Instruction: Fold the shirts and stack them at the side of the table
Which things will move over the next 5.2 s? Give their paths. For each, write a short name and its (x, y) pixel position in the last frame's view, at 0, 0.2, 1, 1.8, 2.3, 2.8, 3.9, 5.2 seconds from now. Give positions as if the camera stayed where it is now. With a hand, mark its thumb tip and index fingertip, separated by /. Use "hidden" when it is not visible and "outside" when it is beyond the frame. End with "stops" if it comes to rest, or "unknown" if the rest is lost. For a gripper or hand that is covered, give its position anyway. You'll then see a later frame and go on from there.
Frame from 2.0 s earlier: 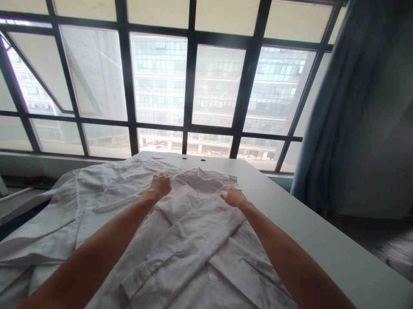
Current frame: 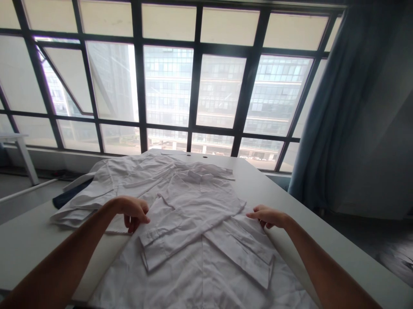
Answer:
white button-up shirt: (203, 236) (205, 233) (212, 236) (203, 239) (204, 241) (203, 239) (202, 236) (208, 216)
left hand: (152, 228)/(140, 226) (165, 221)/(152, 219) (192, 251)/(194, 244) (198, 231)/(201, 230) (199, 229)/(201, 234) (197, 228)/(197, 234) (196, 232)/(202, 231) unknown
right hand: (245, 214)/(252, 216) (245, 217)/(251, 218) (240, 219)/(243, 216) (202, 236)/(201, 217) (207, 230)/(200, 218) (206, 226)/(200, 210) (209, 229)/(210, 235) (188, 250)/(194, 238)

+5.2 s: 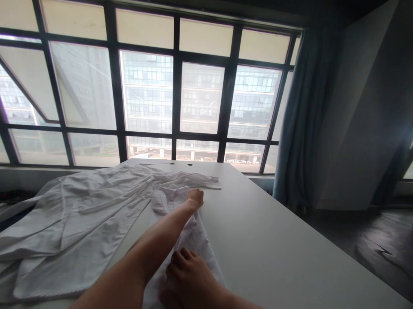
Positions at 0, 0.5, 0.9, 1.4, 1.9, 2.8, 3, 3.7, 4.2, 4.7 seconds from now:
white button-up shirt: (187, 243) (179, 242) (179, 242) (181, 239) (174, 250) (174, 258) (174, 259) (174, 249) stops
right hand: (157, 303)/(167, 279) (157, 299)/(169, 282) (157, 300)/(169, 283) (153, 303)/(169, 283) (161, 290)/(169, 279) outside/(163, 285) outside/(152, 292) outside outside outside

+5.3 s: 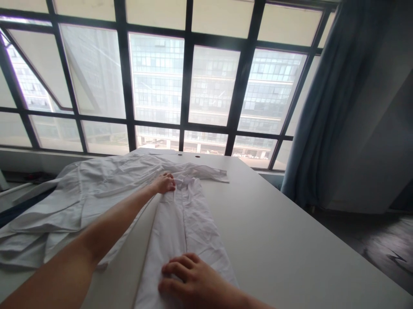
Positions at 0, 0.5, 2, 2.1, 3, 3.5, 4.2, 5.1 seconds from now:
white button-up shirt: (184, 236) (183, 245) (185, 233) (184, 241) (184, 252) (184, 255) (184, 264) (183, 268)
left hand: (174, 188)/(175, 186) (179, 200)/(176, 192) (156, 214)/(162, 221) (159, 216)/(158, 226) unknown
right hand: (166, 303)/(161, 289) outside/(153, 293) (211, 214)/(207, 227) (205, 217)/(206, 226) (209, 245)/(222, 252) (217, 294)/(245, 290) (205, 217)/(208, 219) (196, 223)/(197, 207)

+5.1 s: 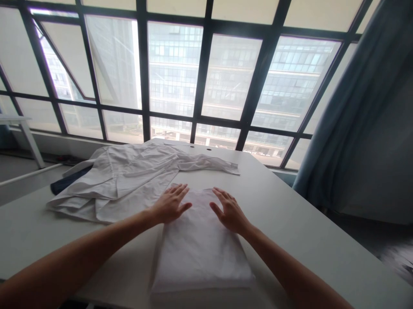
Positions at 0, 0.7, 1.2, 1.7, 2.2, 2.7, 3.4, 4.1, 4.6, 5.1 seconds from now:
white button-up shirt: (200, 236) (212, 216) (207, 211) (212, 215) (207, 215) (197, 237) (206, 212) (287, 201) (288, 200) (295, 203)
left hand: (188, 201)/(187, 188) (205, 228)/(209, 209) (203, 230)/(207, 209) (193, 216)/(199, 202) (191, 219)/(195, 204) (186, 208)/(190, 198) (185, 210)/(182, 195) (183, 207)/(180, 196) (177, 197)/(174, 192) (143, 178)/(133, 181)
right hand: (212, 203)/(212, 191) (215, 203)/(222, 195) (201, 219)/(206, 204) (190, 266)/(189, 214) (231, 198)/(235, 190) (207, 214)/(207, 201) (223, 209)/(222, 199) (276, 200)/(280, 201) (275, 204)/(277, 204) (268, 197)/(273, 196)

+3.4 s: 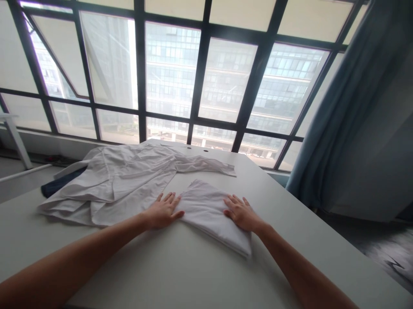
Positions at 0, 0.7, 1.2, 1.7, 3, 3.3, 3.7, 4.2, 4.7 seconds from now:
white button-up shirt: (212, 215) (284, 203) (285, 202) (292, 204) stops
white button-up shirt: (115, 182) (115, 182) (115, 182) (120, 185) (170, 211) (168, 212) (179, 208) (188, 211) (199, 215)
left hand: (183, 211)/(180, 197) (182, 209)/(178, 198) (176, 198)/(173, 194) (141, 179)/(131, 182) (141, 187)/(143, 178) (142, 186)/(142, 180) (148, 180)/(149, 176) (163, 198)/(162, 190) (175, 203)/(176, 192)
right hand: (221, 211)/(220, 201) (271, 201)/(275, 202) (271, 205)/(273, 205) (264, 198)/(269, 197) (223, 182)/(230, 172) (217, 188)/(216, 184) (268, 164)/(274, 163) (216, 191)/(213, 186) (227, 221)/(222, 203)

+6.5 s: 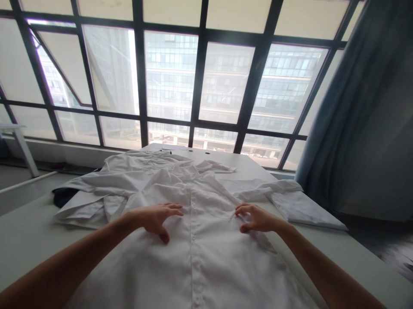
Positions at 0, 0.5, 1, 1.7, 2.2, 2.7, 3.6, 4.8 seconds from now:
left hand: (167, 246)/(185, 219) (189, 216)/(186, 220) (190, 219)/(184, 218) (198, 214)/(191, 220) (200, 214)/(190, 220) (202, 210)/(193, 221) (192, 220)/(193, 209) (196, 199)/(189, 201)
right hand: (239, 233)/(233, 218) (211, 214)/(212, 216) (188, 222)/(196, 225) (195, 215)/(195, 217) (195, 215)/(195, 219) (192, 217)/(195, 218) (198, 214)/(198, 212) (195, 198)/(196, 201)

